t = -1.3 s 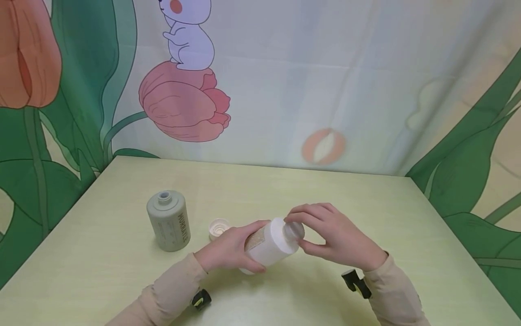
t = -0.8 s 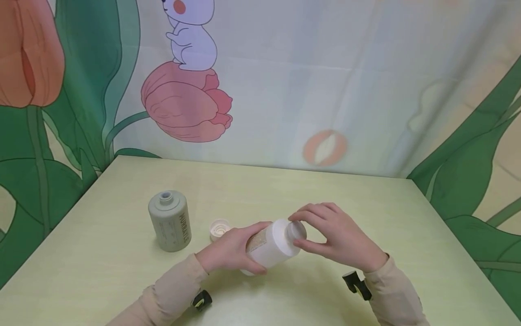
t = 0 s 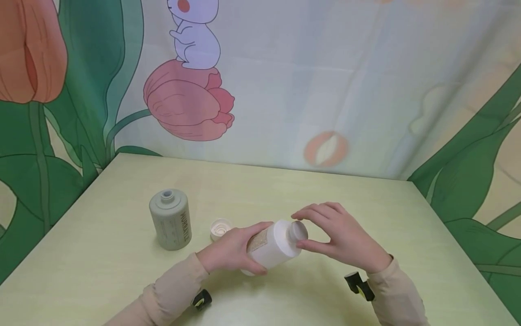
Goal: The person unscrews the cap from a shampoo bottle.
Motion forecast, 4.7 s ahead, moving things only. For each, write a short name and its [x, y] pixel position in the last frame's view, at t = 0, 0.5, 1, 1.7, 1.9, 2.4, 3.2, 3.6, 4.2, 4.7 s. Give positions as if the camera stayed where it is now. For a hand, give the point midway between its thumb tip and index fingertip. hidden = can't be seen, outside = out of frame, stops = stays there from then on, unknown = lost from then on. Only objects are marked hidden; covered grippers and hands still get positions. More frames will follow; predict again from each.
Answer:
white shampoo bottle: [272, 245] [272, 246] [271, 245] [272, 245] [271, 245] [272, 245] [272, 246] [273, 244] [273, 246] [290, 228]
gray bottle cap: [298, 233] [298, 233] [298, 232] [298, 231] [298, 232] [298, 232] [299, 233] [302, 232] [310, 219] [350, 219]
left hand: [265, 239] [265, 239] [266, 239] [265, 239] [266, 239] [266, 239] [266, 239] [265, 239] [266, 240] [286, 227]
right hand: [286, 224] [287, 226] [287, 225] [287, 224] [287, 225] [286, 226] [286, 227] [292, 225] [299, 215] [334, 218]

